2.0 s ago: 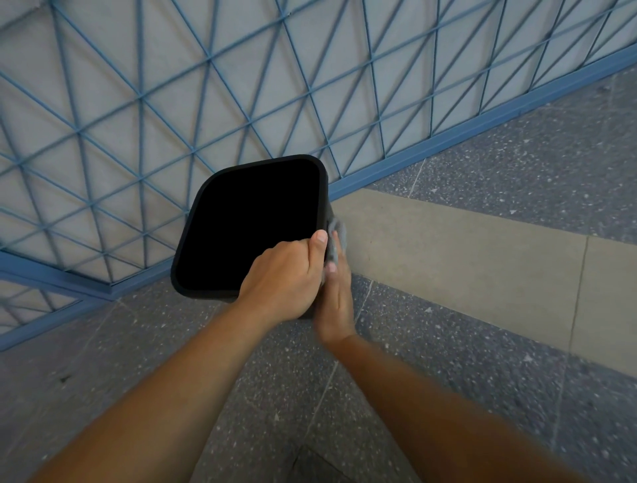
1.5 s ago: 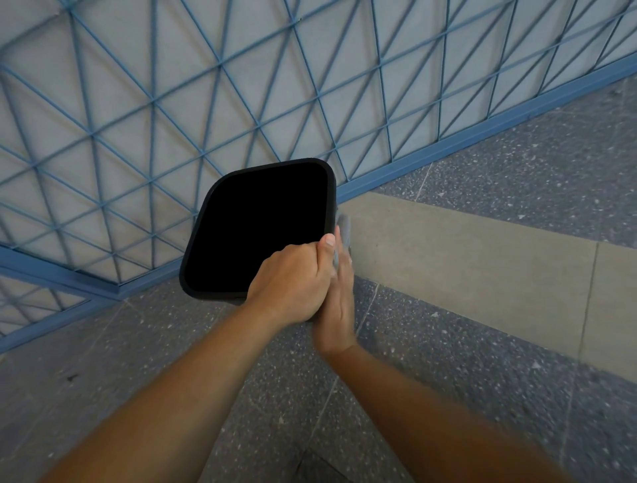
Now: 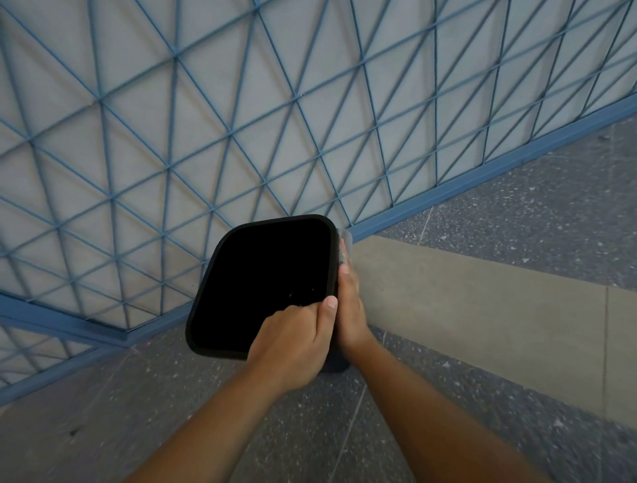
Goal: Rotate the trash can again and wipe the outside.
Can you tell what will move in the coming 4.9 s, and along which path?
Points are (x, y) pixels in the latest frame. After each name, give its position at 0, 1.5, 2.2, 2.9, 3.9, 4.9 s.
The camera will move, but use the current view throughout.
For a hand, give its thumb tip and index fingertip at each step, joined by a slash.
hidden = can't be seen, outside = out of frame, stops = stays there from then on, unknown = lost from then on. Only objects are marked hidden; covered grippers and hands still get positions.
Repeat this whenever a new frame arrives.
black plastic trash can: (271, 291) (269, 295) (269, 293) (267, 293) (256, 298) (257, 295)
gray cleaning cloth: (345, 245) (344, 240) (341, 240) (340, 243) (332, 262) (332, 258)
left hand: (335, 294)/(331, 325) (333, 293)/(322, 337) (333, 292)/(326, 335) (330, 290)/(326, 330) (321, 290)/(326, 321) (321, 293)/(323, 324)
right hand: (344, 262)/(333, 241) (341, 244)/(329, 239) (334, 249)/(327, 233) (330, 255)/(321, 246) (323, 275)/(319, 252) (323, 273)/(317, 250)

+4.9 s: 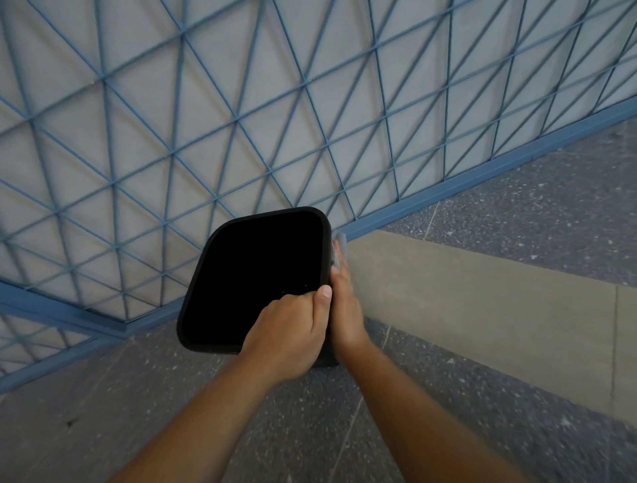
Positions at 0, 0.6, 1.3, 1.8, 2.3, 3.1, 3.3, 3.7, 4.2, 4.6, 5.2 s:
black plastic trash can: (262, 285) (265, 285) (264, 286) (263, 285) (264, 287) (273, 286) (281, 283) (276, 280) (273, 283) stops
gray cleaning cloth: (338, 249) (341, 245) (343, 258) (342, 267) (343, 270) (342, 248) (344, 249) (352, 269) (356, 278) (354, 283) (353, 291)
left hand: (328, 283)/(328, 316) (333, 282)/(328, 318) (334, 280)/(334, 310) (334, 279)/(337, 304) (333, 281)/(334, 314) (334, 287)/(327, 326) (338, 296)/(321, 335) (340, 294)/(325, 330) (349, 304)/(326, 331) (346, 300)/(326, 330) (342, 295)/(322, 327)
right hand: (330, 264)/(323, 241) (332, 251)/(335, 232) (336, 267)/(331, 250) (335, 283)/(329, 252) (336, 289)/(336, 259) (337, 265)/(333, 239) (346, 243)/(335, 250) (344, 274)/(347, 260) (346, 273)/(349, 264) (343, 291)/(347, 274) (340, 300)/(342, 281)

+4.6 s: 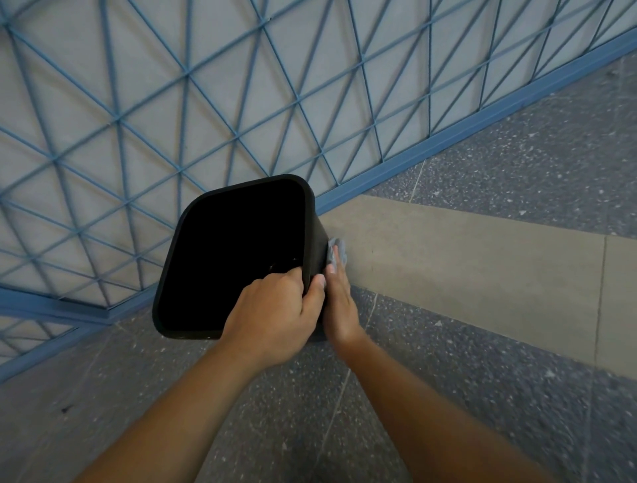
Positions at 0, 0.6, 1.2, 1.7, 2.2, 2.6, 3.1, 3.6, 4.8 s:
gray cleaning cloth: (336, 252) (336, 261) (332, 243) (334, 250) (337, 254) (337, 255) (335, 253) (340, 265) (341, 255)
right hand: (325, 262)/(329, 243) (321, 271)/(325, 251) (322, 247)/(324, 234) (318, 262)/(322, 246) (322, 254)/(323, 255) (321, 257)/(318, 258) (325, 266)/(323, 259) (326, 267)/(327, 263) (325, 253)/(323, 258)

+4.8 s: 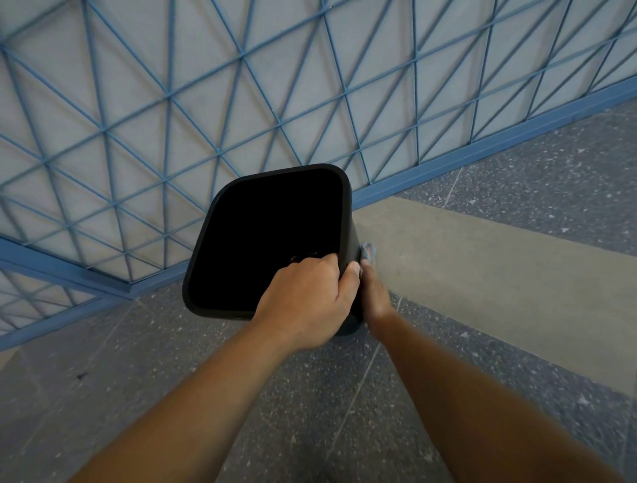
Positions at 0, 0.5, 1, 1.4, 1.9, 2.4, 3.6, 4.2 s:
right hand: (354, 250)/(348, 256) (355, 256)/(348, 254) (355, 265)/(348, 264) (356, 262)/(351, 264) (351, 252)/(344, 251) (352, 252)/(344, 241) (353, 245)/(348, 234) (357, 254)/(349, 255)

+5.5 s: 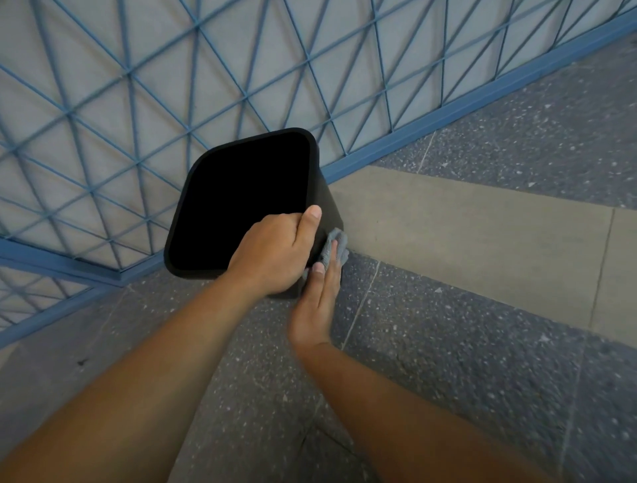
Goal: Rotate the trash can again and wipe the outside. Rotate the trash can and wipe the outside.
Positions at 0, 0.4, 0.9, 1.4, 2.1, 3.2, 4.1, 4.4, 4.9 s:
black plastic trash can: (255, 211) (252, 209) (250, 209) (247, 219) (244, 228) (219, 229) (230, 222) stops
gray cleaning cloth: (333, 249) (340, 236) (330, 192) (351, 267) (377, 241) (371, 238) (330, 253) stops
left hand: (317, 202)/(303, 249) (313, 198)/(302, 247) (318, 202)/(304, 247) (328, 214)/(297, 252) (309, 187)/(297, 201) (274, 265)/(258, 245) (261, 140)/(238, 186) (261, 138)/(240, 180) (269, 142)/(248, 184)
right hand: (318, 260)/(334, 236) (339, 244)/(338, 212) (323, 178)/(319, 184) (358, 266)/(349, 266) (392, 218)/(364, 222) (387, 218)/(371, 223) (332, 261)/(336, 237) (326, 252)/(333, 236) (327, 251)/(338, 242)

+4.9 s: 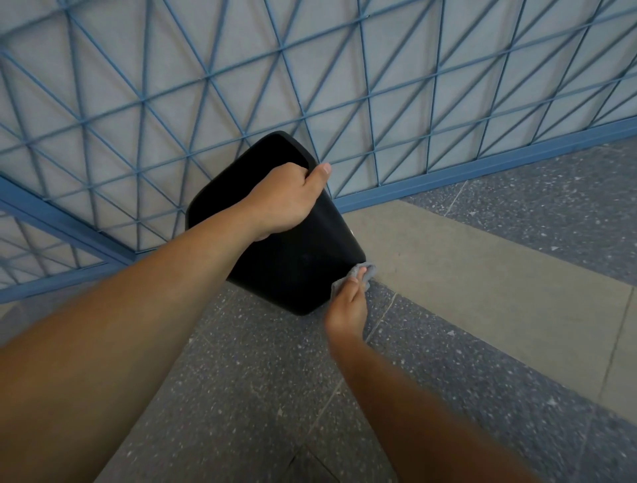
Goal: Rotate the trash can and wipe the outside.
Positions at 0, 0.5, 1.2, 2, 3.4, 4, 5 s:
black plastic trash can: (279, 226) (276, 230) (264, 254) (264, 236) (262, 234) stops
gray cleaning cloth: (355, 279) (394, 262) (396, 263) (340, 215) (340, 227) (333, 240) (335, 232)
left hand: (327, 163)/(301, 197) (330, 172)/(301, 211) (320, 283)/(303, 310) (340, 204)/(347, 213) (339, 203)/(344, 216) (337, 200)/(341, 220) (338, 201)/(348, 218)
right hand: (351, 273)/(361, 266) (404, 255)/(391, 255) (410, 258)/(399, 255) (335, 232)/(339, 203) (336, 227)/(341, 208) (333, 234)/(338, 221) (336, 228)/(339, 217)

